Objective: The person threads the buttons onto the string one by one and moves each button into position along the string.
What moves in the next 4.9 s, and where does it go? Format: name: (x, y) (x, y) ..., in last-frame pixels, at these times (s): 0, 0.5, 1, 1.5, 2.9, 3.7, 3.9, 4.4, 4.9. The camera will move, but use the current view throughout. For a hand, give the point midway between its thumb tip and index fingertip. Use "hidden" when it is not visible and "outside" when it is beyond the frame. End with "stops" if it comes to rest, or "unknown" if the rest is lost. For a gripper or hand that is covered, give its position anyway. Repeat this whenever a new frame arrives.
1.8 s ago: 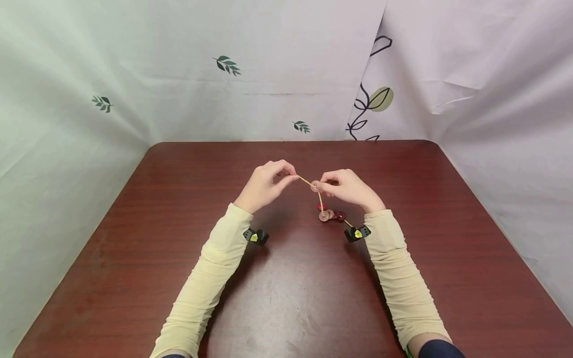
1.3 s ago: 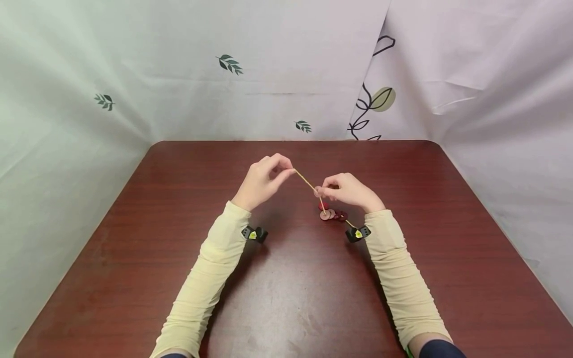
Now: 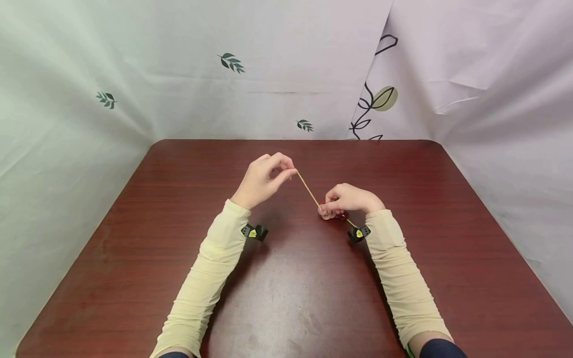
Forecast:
yellow string: (315, 200) (316, 202) (317, 203) (320, 202) (334, 202) (335, 204) (335, 204) (332, 203) (331, 202)
bright red button: (325, 205) (325, 205) (325, 205) (325, 205) (325, 205) (310, 211) (307, 213) (306, 214) (302, 212)
left hand: (289, 171) (291, 173) (292, 174) (295, 177) (320, 212) (315, 217) (310, 215) (304, 220) (302, 217)
right hand: (326, 212) (325, 202) (307, 180) (305, 179) (319, 189) (319, 192) (319, 192) (320, 188) (320, 185)

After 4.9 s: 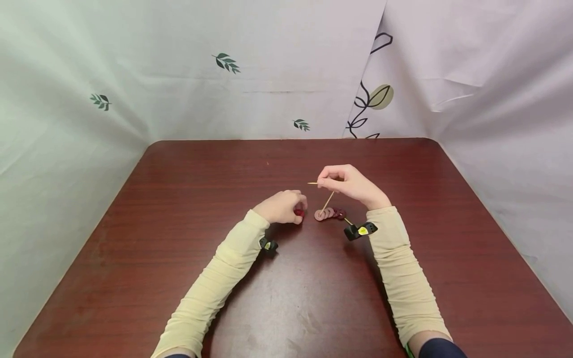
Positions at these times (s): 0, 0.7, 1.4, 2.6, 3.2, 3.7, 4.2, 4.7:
bright red button: (299, 212) (295, 191) (299, 187) (302, 189) (305, 187) stops
left hand: (299, 217) (297, 195) (297, 190) (298, 192) (303, 190) stops
right hand: (316, 185) (315, 187) (312, 190) (308, 191) stops

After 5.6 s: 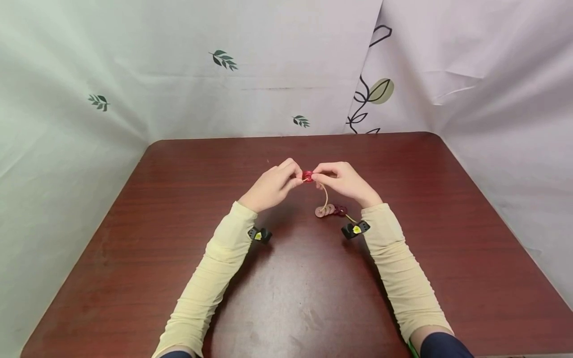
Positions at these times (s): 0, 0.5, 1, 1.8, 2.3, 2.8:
yellow string: (327, 199) (319, 199) (307, 192) (305, 198) (297, 207) (298, 211)
bright red button: (308, 177) (309, 183) (311, 196) (311, 213) stops
left hand: (297, 182) (291, 172) (285, 165) (286, 170) (269, 187) (248, 209)
right hand: (308, 180) (310, 186) (312, 198) (317, 205) (332, 200) (353, 206)

